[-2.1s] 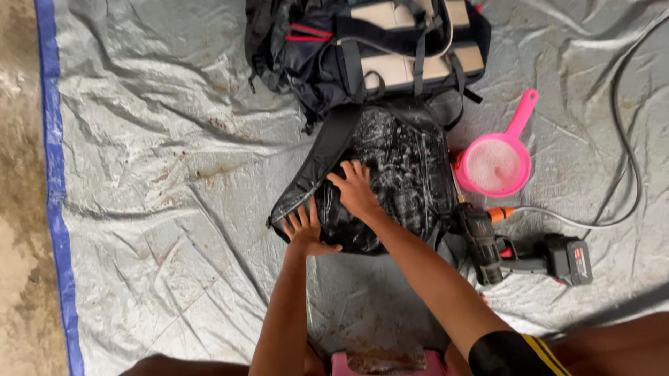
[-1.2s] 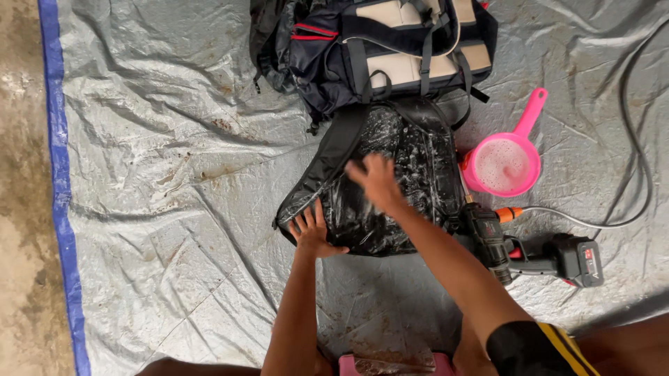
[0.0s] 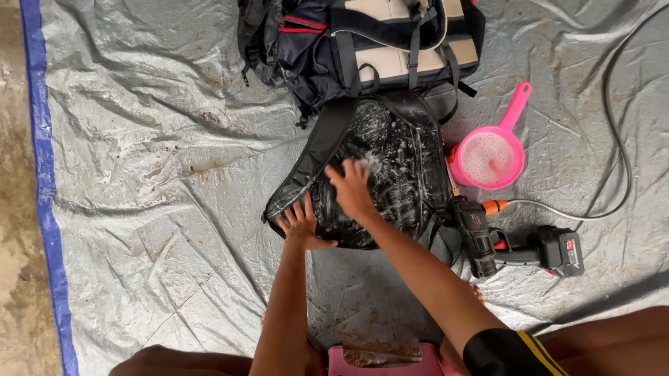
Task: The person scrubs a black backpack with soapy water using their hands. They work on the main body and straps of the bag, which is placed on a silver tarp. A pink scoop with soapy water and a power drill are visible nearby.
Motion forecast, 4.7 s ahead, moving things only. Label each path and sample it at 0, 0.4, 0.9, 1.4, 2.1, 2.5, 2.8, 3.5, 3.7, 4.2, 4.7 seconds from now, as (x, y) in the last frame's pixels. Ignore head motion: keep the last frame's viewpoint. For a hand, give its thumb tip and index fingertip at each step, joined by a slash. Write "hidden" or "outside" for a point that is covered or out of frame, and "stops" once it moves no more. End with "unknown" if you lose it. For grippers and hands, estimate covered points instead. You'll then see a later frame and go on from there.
small dark scrub brush: (346, 171) (352, 172) (363, 155) (361, 179) (331, 224) (401, 203) (347, 231) (411, 188) (404, 183) (402, 136) (352, 126)
left hand: (336, 245)/(306, 194) (336, 245)/(307, 193) (336, 246)/(307, 194) (336, 247)/(308, 193) (322, 230)/(306, 193) (338, 245)/(310, 191) (335, 249)/(308, 193) (337, 245)/(320, 188) (337, 242)/(324, 192) (355, 239)/(323, 187) (355, 239)/(323, 187)
right hand: (331, 177)/(325, 168) (346, 183)/(331, 172) (354, 163)/(346, 150) (338, 182)/(350, 193) (320, 229)/(313, 217) (388, 206)/(382, 196) (336, 238)/(336, 236) (401, 190)/(408, 176) (394, 177)/(404, 169) (389, 130)/(400, 123) (336, 129)/(336, 127)

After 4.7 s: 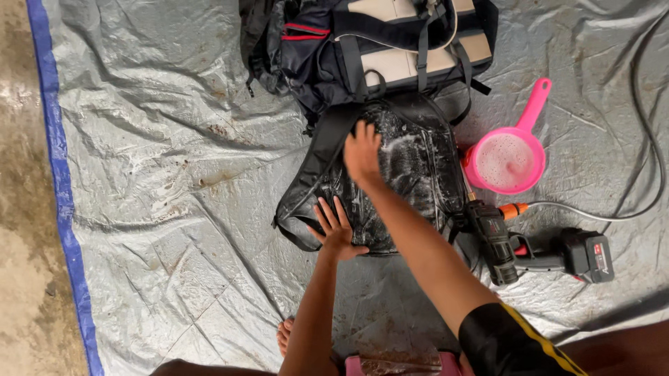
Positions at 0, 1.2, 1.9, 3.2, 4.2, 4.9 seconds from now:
small dark scrub brush: (363, 135) (363, 202) (424, 148) (374, 216) (376, 148) (380, 201)
right hand: (347, 139)/(347, 136) (351, 210)/(350, 206) (411, 150)/(417, 138) (360, 215)/(358, 202) (362, 145)/(367, 142) (368, 205)/(368, 198)

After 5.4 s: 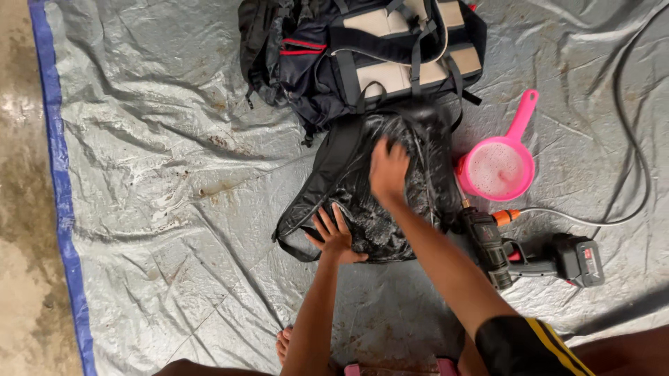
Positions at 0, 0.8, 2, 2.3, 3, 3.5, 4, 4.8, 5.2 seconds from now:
small dark scrub brush: (390, 151) (395, 204) (433, 176) (491, 149) (428, 171) (431, 170) (420, 160) (403, 122) (396, 122)
left hand: (371, 258)/(333, 207) (370, 256)/(334, 205) (395, 249)/(400, 199) (463, 200)/(475, 173) (412, 245)/(398, 188) (407, 246)/(395, 188) stops
right hand: (375, 148)/(384, 137) (376, 199)/(386, 215) (418, 182)/(426, 169) (481, 150)/(496, 147) (418, 176)/(421, 160) (422, 172)/(426, 157) (408, 162)/(414, 147) (390, 121)/(397, 108) (386, 127)/(388, 114)

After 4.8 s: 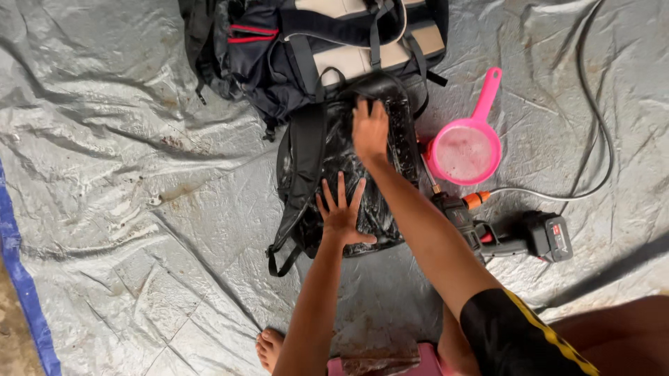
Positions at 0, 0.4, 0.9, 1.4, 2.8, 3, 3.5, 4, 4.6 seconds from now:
small dark scrub brush: (368, 109) (360, 110) (363, 144) (339, 214) (386, 240) (366, 244) (390, 212) (343, 211) (323, 138)
left hand: (375, 240)/(362, 179) (375, 240)/(363, 180) (368, 243)/(346, 181) (319, 260)/(319, 194) (305, 253)/(293, 205) (306, 254)/(293, 206) (307, 252)/(295, 206) (303, 254)/(292, 205) (298, 244)/(292, 203)
right hand: (354, 109)/(360, 95) (350, 115)/(351, 102) (352, 149)/(350, 137) (332, 218)/(324, 212) (381, 248)/(374, 246) (354, 252)/(363, 250) (379, 219)/(379, 204) (332, 213)/(333, 204) (310, 140)/(310, 140)

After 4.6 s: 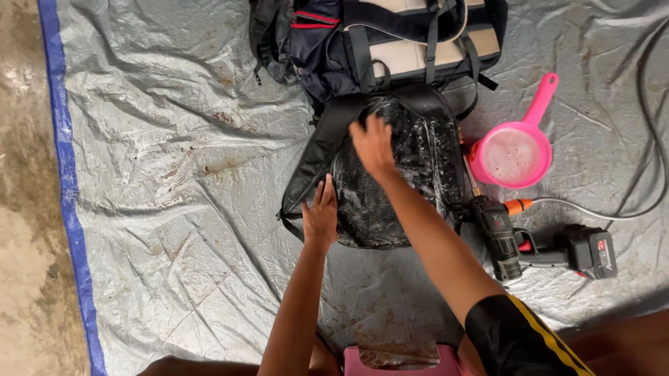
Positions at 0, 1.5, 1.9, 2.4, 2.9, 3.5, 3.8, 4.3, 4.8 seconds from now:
small dark scrub brush: (368, 126) (388, 181) (385, 164) (414, 167) (418, 165) (418, 166) (410, 162) (480, 130) (497, 139)
left hand: (331, 226)/(331, 186) (383, 238)/(368, 179) (383, 241)/(367, 181) (350, 172)/(319, 153) (375, 165)/(372, 170) (391, 203)/(365, 165) (385, 201)/(368, 166) (389, 203)/(371, 164) (391, 204)/(373, 163)
right hand: (356, 127)/(356, 127) (378, 187)/(375, 177) (370, 165)/(371, 152) (401, 167)/(405, 158) (404, 166)/(410, 150) (402, 166)/(412, 151) (398, 163)/(402, 149) (470, 138)/(485, 126) (493, 152)/(505, 130)

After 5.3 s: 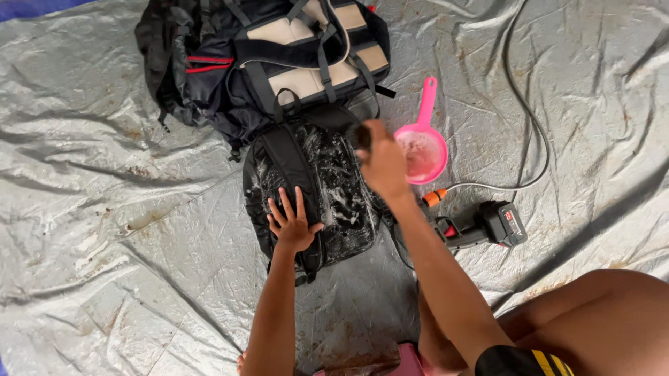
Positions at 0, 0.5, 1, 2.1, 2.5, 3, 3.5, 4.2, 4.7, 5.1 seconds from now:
small dark scrub brush: (364, 138) (304, 190) (304, 196) (290, 176) (284, 150) (276, 148) (286, 182) (284, 143) (303, 187) (296, 161)
left hand: (324, 223)/(298, 189) (317, 234)/(293, 198) (313, 235)/(293, 199) (316, 236)/(293, 198) stops
right hand: (359, 155)/(364, 130) (294, 200)/(290, 179) (296, 205)/(290, 186) (286, 185)/(275, 167) (279, 157)/(268, 140) (279, 157)/(255, 146) (294, 190)/(272, 188) (289, 155)/(265, 147) (294, 193)/(290, 178) (287, 166)/(286, 151)

